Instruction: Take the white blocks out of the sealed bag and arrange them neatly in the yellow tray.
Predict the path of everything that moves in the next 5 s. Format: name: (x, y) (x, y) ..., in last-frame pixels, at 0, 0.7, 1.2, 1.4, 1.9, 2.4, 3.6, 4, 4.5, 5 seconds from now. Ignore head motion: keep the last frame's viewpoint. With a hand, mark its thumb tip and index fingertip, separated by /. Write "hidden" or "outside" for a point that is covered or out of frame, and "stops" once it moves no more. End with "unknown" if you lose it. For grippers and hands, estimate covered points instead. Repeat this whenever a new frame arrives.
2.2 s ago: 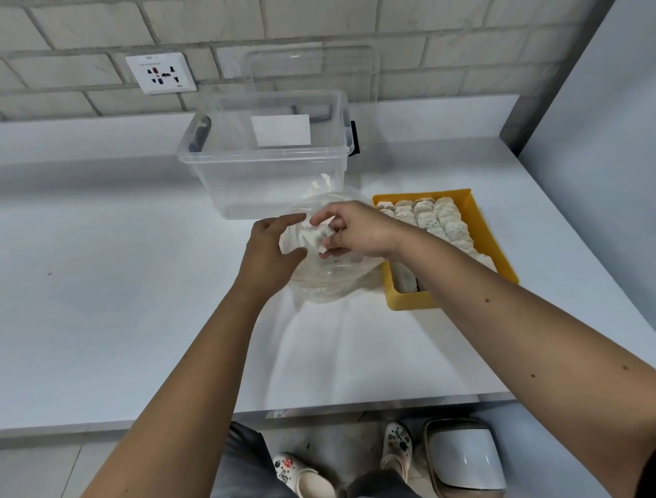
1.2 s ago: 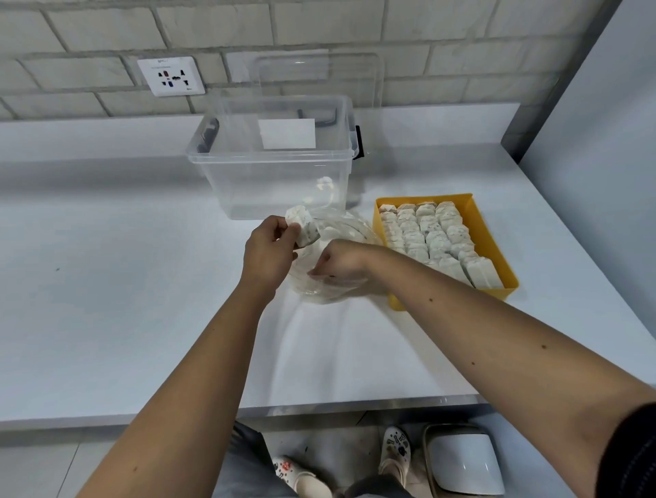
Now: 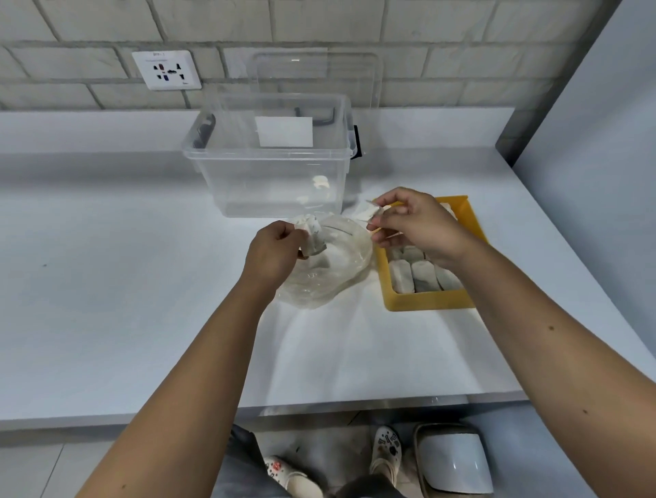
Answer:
white block sachet: (311, 234) (355, 231) (401, 252) (408, 250) (434, 248) (467, 255) hidden hidden hidden hidden
white block sachet: (363, 213) (372, 246) (479, 254) (486, 272) (493, 273) (493, 273) hidden hidden hidden hidden
yellow tray of white blocks: (430, 254) (430, 254) (430, 254) (430, 254) (430, 254) (430, 254) (432, 254) (431, 247) (425, 215) (424, 187)
left hand: (305, 239)/(305, 244) (366, 238)/(351, 232) (400, 235)/(399, 237) (404, 235)/(403, 236) (425, 239)/(422, 239) (425, 240)/(427, 242) (392, 257)/(386, 241) (386, 246)/(391, 231) (383, 212)/(380, 198) (384, 184)/(379, 171)
right hand: (374, 221)/(374, 209) (375, 251)/(373, 239) (482, 253)/(489, 249) (484, 274)/(490, 267) (473, 245)/(473, 240) (468, 257)/(475, 258) (495, 239)/(482, 237) (495, 234)/(480, 232) (483, 203)/(471, 200) (471, 175)/(463, 172)

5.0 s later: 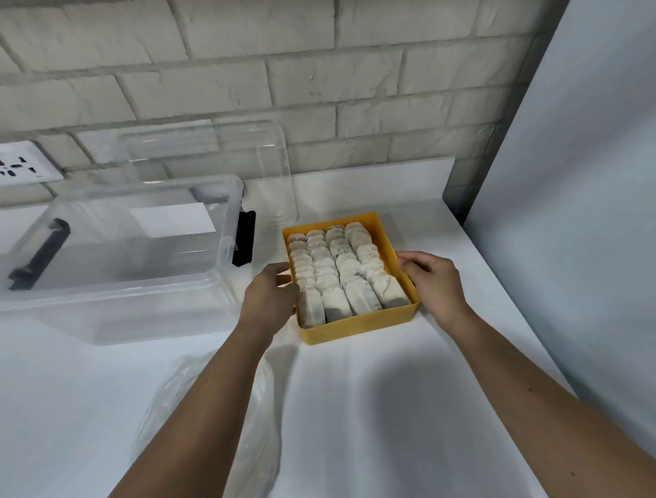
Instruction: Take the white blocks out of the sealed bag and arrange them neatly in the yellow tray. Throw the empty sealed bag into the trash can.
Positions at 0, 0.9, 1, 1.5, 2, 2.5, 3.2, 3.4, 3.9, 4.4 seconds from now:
clear plastic bag: (210, 426) (210, 426) (210, 426) (210, 426) (210, 426) (210, 426) (210, 426) (177, 440) (371, 470) outside
yellow tray of white blocks: (348, 277) (357, 250) (357, 249) (355, 247) (353, 246) (352, 233) stops
left hand: (293, 284)/(290, 263) (309, 250)/(305, 235) (308, 249)/(304, 234) (306, 246)/(301, 231) (304, 243)/(301, 229) (313, 257)/(309, 241) (200, 397)/(177, 337) (168, 418)/(139, 365) (342, 459)/(336, 387) outside
right hand: (405, 258)/(396, 252) (407, 229)/(401, 224) (405, 227)/(400, 223) (402, 224)/(397, 220) (400, 223)/(394, 219) (393, 230)/(392, 217) (236, 443)/(264, 368) (199, 452)/(241, 385) outside/(425, 439) outside

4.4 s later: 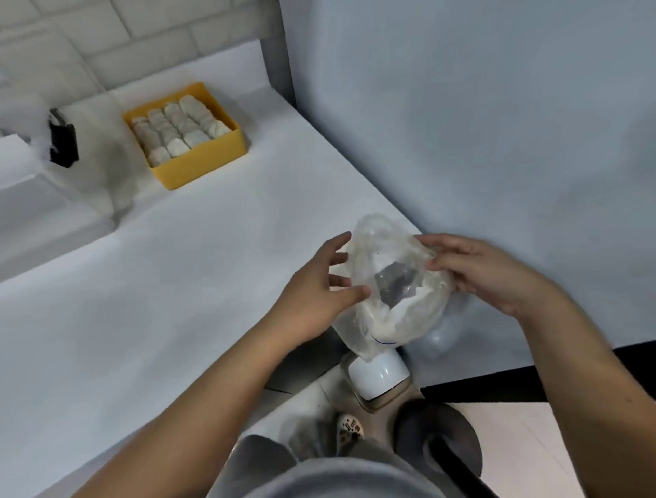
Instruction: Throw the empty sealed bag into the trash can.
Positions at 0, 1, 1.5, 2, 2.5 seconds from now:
clear plastic bag: (393, 285) (392, 358) (379, 369) (374, 371) (360, 382)
white trash can swing lid: (378, 374) hidden hidden hidden (392, 377)
left hand: (372, 288)/(356, 231) (374, 340)/(375, 335) (363, 357)/(370, 354) (365, 371)/(371, 361) (357, 365)/(357, 371)
right hand: (426, 270)/(410, 246) (417, 348)/(417, 328) (402, 365)/(402, 351) (382, 372)/(386, 356) (373, 380)/(373, 373)

